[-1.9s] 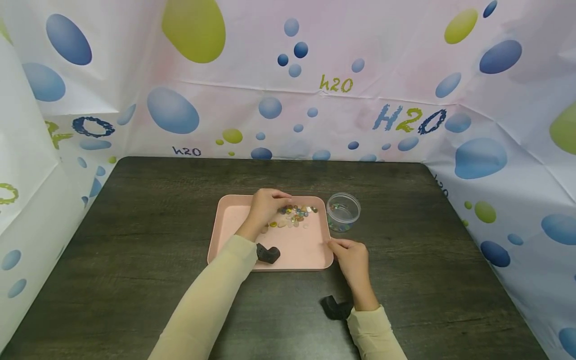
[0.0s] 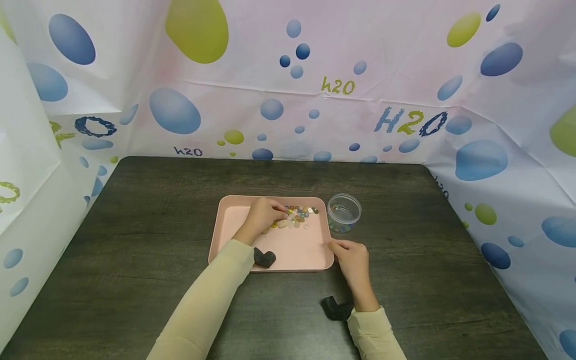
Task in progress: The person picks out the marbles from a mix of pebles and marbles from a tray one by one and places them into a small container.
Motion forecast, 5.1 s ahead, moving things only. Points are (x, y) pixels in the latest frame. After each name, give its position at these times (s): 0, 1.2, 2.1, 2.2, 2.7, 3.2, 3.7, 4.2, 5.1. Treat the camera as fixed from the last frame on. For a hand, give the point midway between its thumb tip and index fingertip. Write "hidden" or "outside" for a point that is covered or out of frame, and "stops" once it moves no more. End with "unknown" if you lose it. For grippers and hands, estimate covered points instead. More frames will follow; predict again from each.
pale glass marble: (287, 214) (317, 202) (339, 206) (339, 205) (341, 203) hidden hidden hidden hidden
left hand: (288, 214) (319, 201) (341, 204) (341, 203) (343, 202) (337, 201) (302, 195) (279, 197) (257, 203)

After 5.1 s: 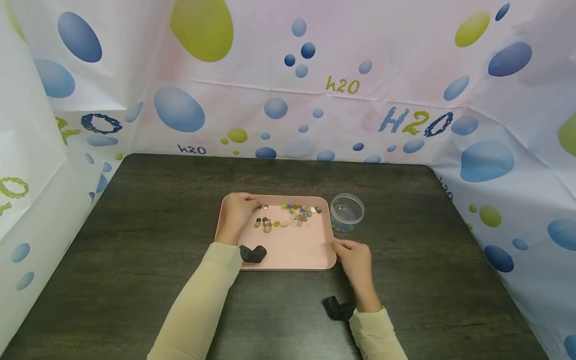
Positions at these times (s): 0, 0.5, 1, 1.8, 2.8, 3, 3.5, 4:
reddish-brown marble: (260, 206) (264, 207) (270, 206) (274, 207) (279, 203) (290, 198) (325, 196) (340, 202)
left hand: (260, 201) (264, 206) (269, 206) (275, 206) (283, 201) (292, 198) (326, 196) (341, 200)

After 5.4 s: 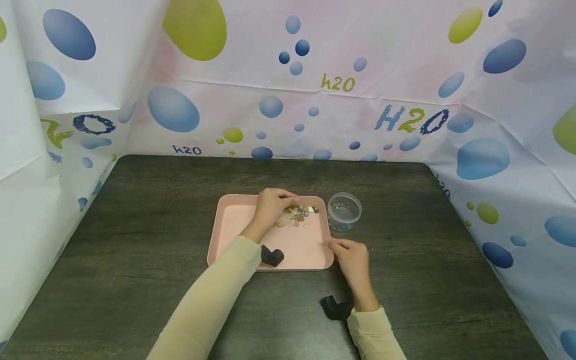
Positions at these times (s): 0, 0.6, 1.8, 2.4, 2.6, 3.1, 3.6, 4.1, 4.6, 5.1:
silvery clear marble: (276, 206) (276, 206) (278, 209) (293, 204) (308, 204) (333, 203) (338, 201) hidden hidden hidden
left hand: (298, 199) (278, 201) (280, 208) (294, 203) (309, 203) (334, 202) (339, 200) (333, 197) (305, 197) (284, 201)

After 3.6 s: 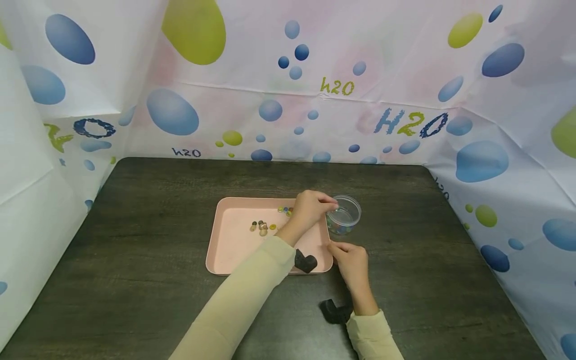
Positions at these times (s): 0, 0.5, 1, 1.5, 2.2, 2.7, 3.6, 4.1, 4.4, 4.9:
yellow-green marble: (280, 209) (280, 209) (280, 209) (280, 209) (280, 209) (282, 211) (283, 212) (298, 208) (314, 205) (332, 205)
left hand: (338, 205) (332, 201) (304, 202) (283, 205) (281, 207) (282, 211) (284, 212) (299, 208) (316, 204) (334, 203)

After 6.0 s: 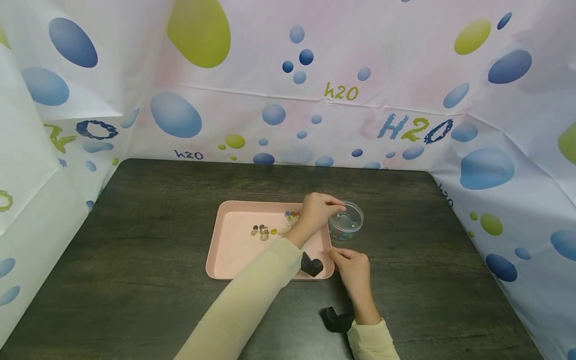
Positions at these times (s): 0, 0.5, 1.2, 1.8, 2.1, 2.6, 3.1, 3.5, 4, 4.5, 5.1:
light glass marble: hidden hidden hidden (293, 220) (294, 222) (295, 223) (299, 219) (314, 212) (332, 211) (340, 211) (342, 212)
left hand: (345, 206) (317, 202) (298, 216) (294, 223) (295, 225) (296, 226) (300, 219) (316, 212) (334, 210) (341, 210) (343, 210)

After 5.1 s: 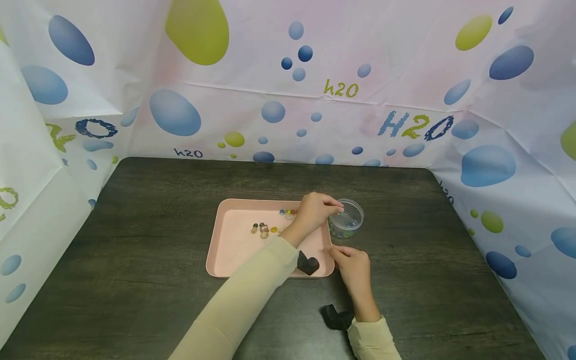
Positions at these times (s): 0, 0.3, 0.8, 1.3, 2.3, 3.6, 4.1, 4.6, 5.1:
left hand: (343, 208) (345, 210) (335, 206) (320, 203) (288, 204) (284, 212) (284, 214) (286, 210) (291, 206)

